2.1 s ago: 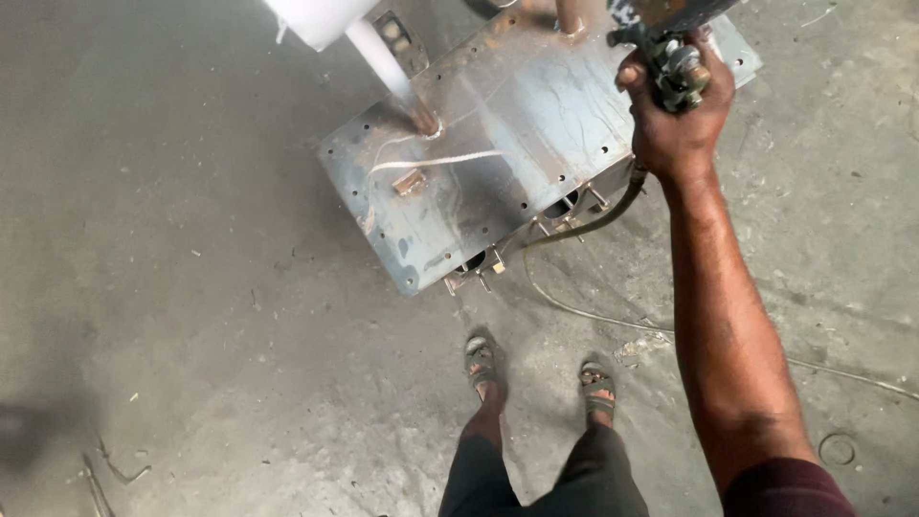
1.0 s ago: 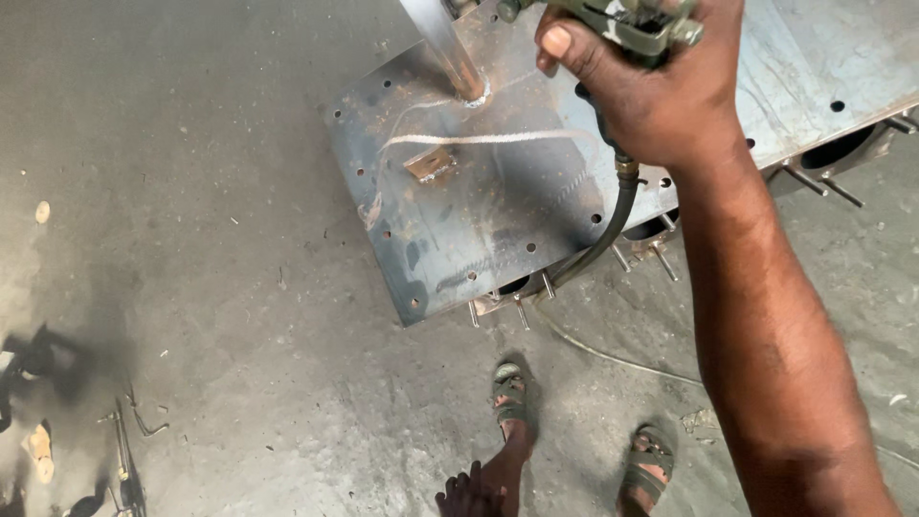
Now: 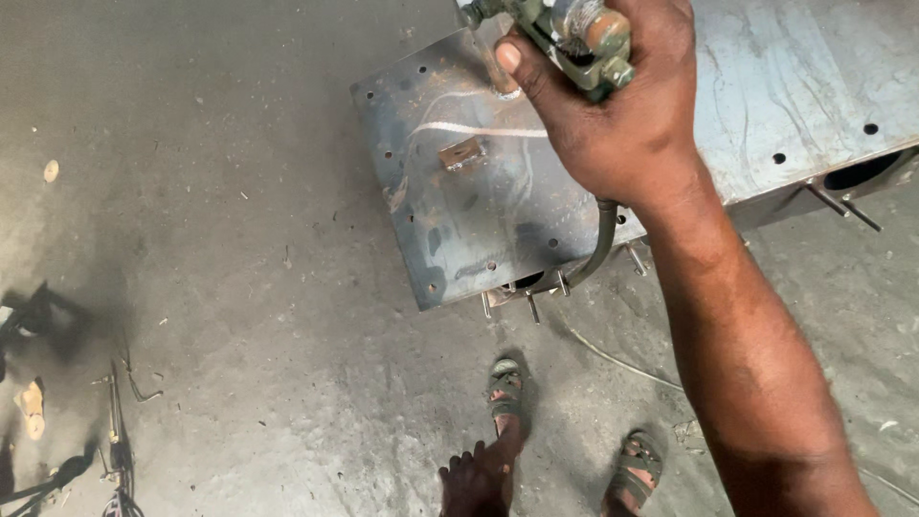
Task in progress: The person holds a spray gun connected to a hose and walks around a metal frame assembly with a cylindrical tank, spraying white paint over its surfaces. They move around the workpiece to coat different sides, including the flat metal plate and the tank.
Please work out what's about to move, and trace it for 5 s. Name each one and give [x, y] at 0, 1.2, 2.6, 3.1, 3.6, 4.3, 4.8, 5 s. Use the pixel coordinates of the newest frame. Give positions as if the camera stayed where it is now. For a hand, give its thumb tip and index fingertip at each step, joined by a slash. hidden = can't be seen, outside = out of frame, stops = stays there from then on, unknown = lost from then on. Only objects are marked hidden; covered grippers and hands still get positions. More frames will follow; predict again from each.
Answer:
paint spray gun with metal cup: [572, 36] hidden [650, 90] [645, 69] [845, 90] [802, 57] [800, 62] [858, 24]
long air hose: [592, 266] hidden [609, 288] [623, 284] [712, 240] [676, 231] [678, 244] [667, 249]
left hand: [507, 471]/[479, 443] [509, 497]/[481, 493] [516, 496]/[491, 497] [521, 490]/[499, 467] [519, 473]/[496, 444] [513, 449]/[492, 429] [517, 458]/[492, 435] [516, 461]/[492, 438]

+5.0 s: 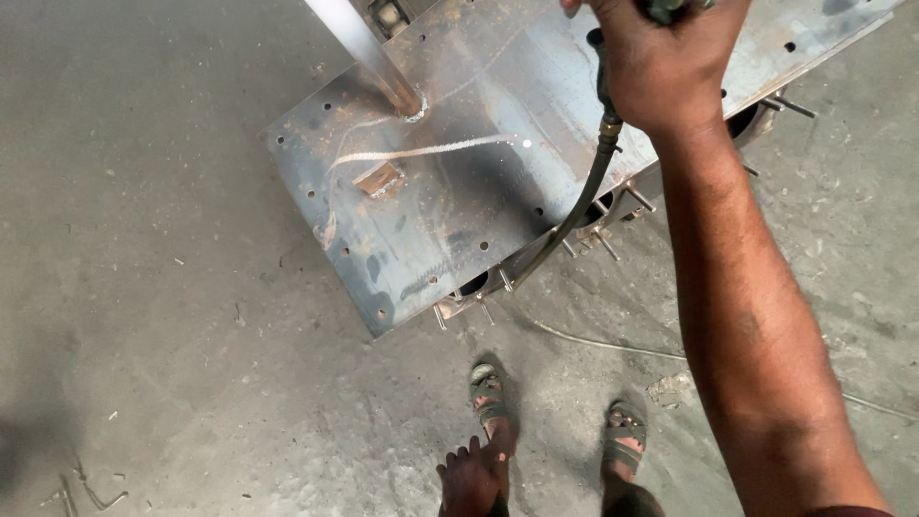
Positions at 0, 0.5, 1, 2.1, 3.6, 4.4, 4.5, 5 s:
paint spray gun with metal cup: [661, 11] [685, 17] [702, 27] [678, 48] [701, 23] [749, 32] [710, 36] [715, 42]
long air hose: [567, 227] [577, 235] [585, 243] [569, 261] [583, 284] [581, 286] [575, 294] [573, 319]
left hand: [502, 460]/[475, 444] [506, 460]/[478, 441] [513, 470]/[488, 446] [524, 483]/[492, 474] [522, 484]/[494, 441] [523, 479]/[495, 447] [523, 480]/[494, 447] [525, 482]/[494, 438]
right hand: outside/[626, 14] outside/[623, 21] outside/[608, 17] [584, 18]/[582, 44] [610, 11]/[618, 26] outside/[635, 10] [595, 19]/[609, 36] [599, 40]/[616, 44]

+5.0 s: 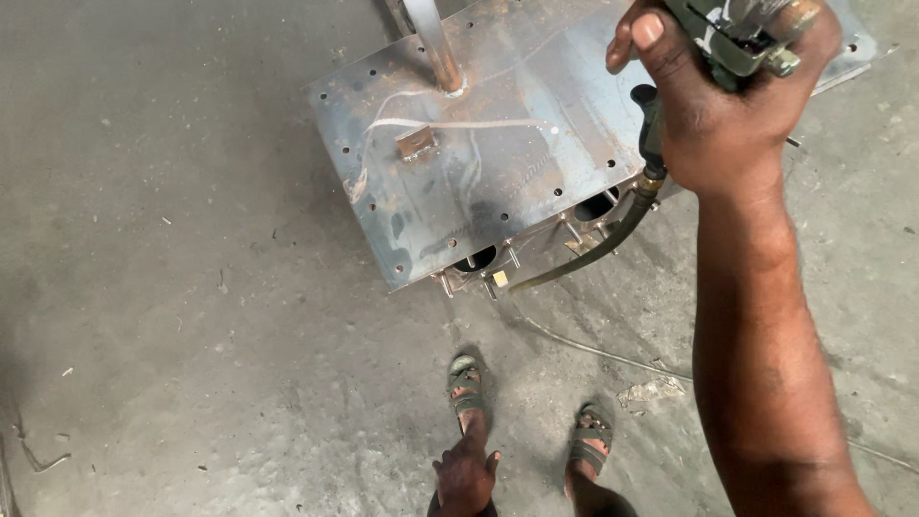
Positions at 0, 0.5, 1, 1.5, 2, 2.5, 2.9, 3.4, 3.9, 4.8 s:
paint spray gun with metal cup: [740, 34] [748, 28] [746, 29] [810, 11] [793, 19] [673, 39] [592, 50] [657, 75] outside hidden
long air hose: [596, 254] [598, 250] [601, 247] [614, 228] [618, 220] [580, 225] [545, 229] [577, 324] outside outside
left hand: [498, 461]/[473, 417] [499, 459]/[470, 431] [500, 459]/[471, 423] [501, 458]/[473, 416] [505, 460]/[477, 417] [507, 461]/[477, 417] [509, 463]/[475, 424] [507, 469]/[478, 445] outside/[570, 478] outside
right hand: [653, 23]/[665, 29] [661, 24]/[671, 36] [658, 18]/[679, 28] outside outside [604, 35]/[619, 33] [530, 63]/[551, 45] [613, 160]/[628, 146] outside outside

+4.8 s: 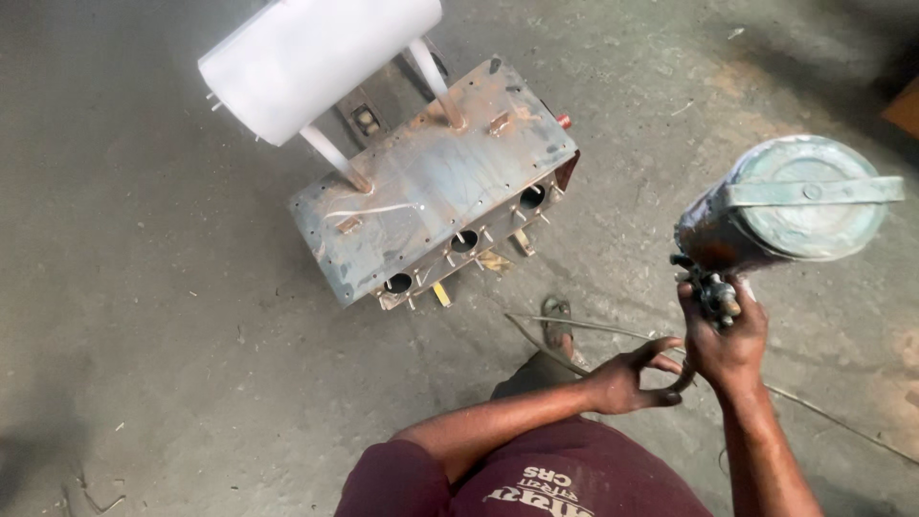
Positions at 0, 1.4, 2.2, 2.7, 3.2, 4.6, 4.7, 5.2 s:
paint spray gun with metal cup: [754, 230] outside outside outside outside outside outside outside
long air hose: [672, 388] outside outside outside outside outside outside outside
left hand: [674, 404]/[676, 338] outside outside outside outside outside outside [566, 38]/[568, 51]
right hand: [684, 285]/[700, 272] outside outside outside outside outside outside outside

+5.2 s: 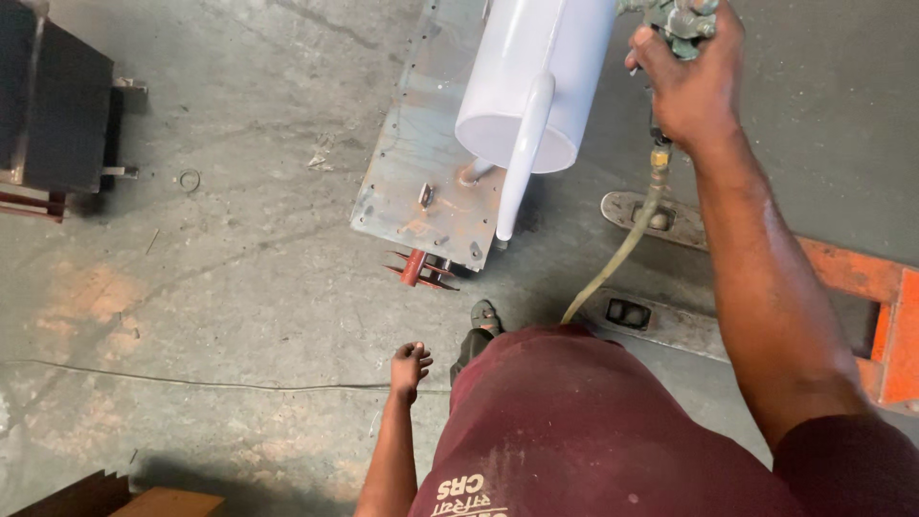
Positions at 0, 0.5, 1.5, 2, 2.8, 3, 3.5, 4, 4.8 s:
paint spray gun with metal cup: [681, 20] [672, 66] [662, 140] [736, 115] [744, 123] [767, 107] [762, 126] [641, 194] [716, 193]
long air hose: [617, 258] [634, 295] [689, 322] [737, 321] [783, 344] [771, 326] [790, 344] [738, 363] [735, 377]
left hand: [422, 335]/[422, 336] [403, 392]/[406, 397] [521, 488]/[526, 493] [493, 467]/[492, 466] [497, 458]/[497, 459] [499, 460]/[498, 461] [502, 453]/[503, 454] [511, 458]/[511, 459] [512, 467]/[512, 468]
right hand: [637, 37]/[655, 21] [653, 117]/[660, 76] [653, 180]/[641, 172] [723, 138]/[699, 126] [727, 148]/[712, 137] [731, 134]/[726, 121] [730, 164]/[713, 144] [649, 254]/[642, 243] [718, 257]/[689, 232]

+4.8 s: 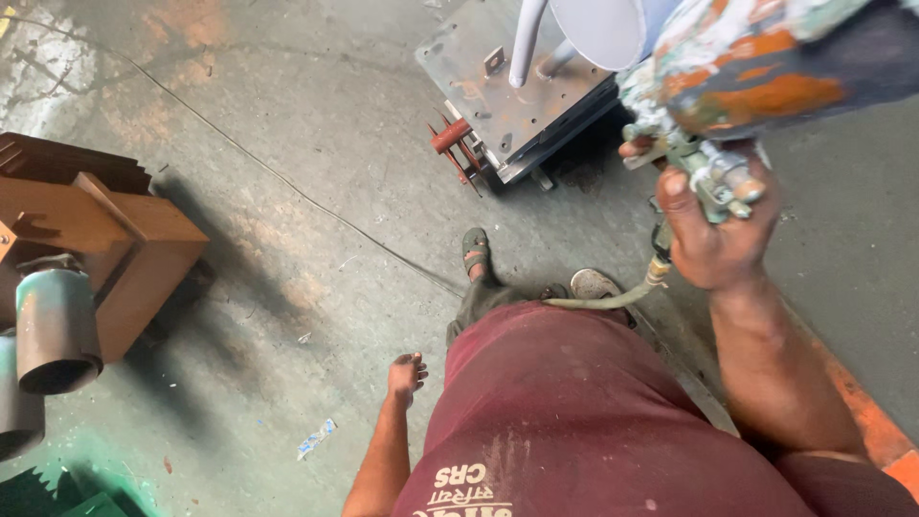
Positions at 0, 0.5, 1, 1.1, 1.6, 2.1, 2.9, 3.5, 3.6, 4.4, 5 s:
paint spray gun with metal cup: [718, 101] [893, 15] outside [844, 13] [709, 54] [618, 111] [730, 150] [620, 104] [616, 109] [634, 121] [595, 133]
long air hose: [610, 303] [674, 298] [674, 286] [671, 293] [635, 307] [607, 317] [583, 313] [430, 191] [424, 168] [441, 192] [428, 172]
left hand: [423, 345]/[424, 349] [422, 334]/[424, 338] [424, 342]/[426, 346] [423, 341]/[425, 345] [424, 337]/[424, 341] [424, 347]/[424, 350] [409, 359]/[412, 364] [323, 184]/[323, 191] [308, 148]/[308, 155] [324, 215]/[325, 221] [321, 157]/[322, 164]
right hand: [673, 172]/[667, 142] [857, 19]/[799, 34] outside/[797, 23] [800, 13]/[794, 20] [665, 81]/[676, 57] [587, 178]/[598, 156] [653, 211]/[657, 191] [532, 131]/[561, 123] [529, 129]/[563, 126] [556, 140]/[563, 138] [525, 132]/[534, 135]

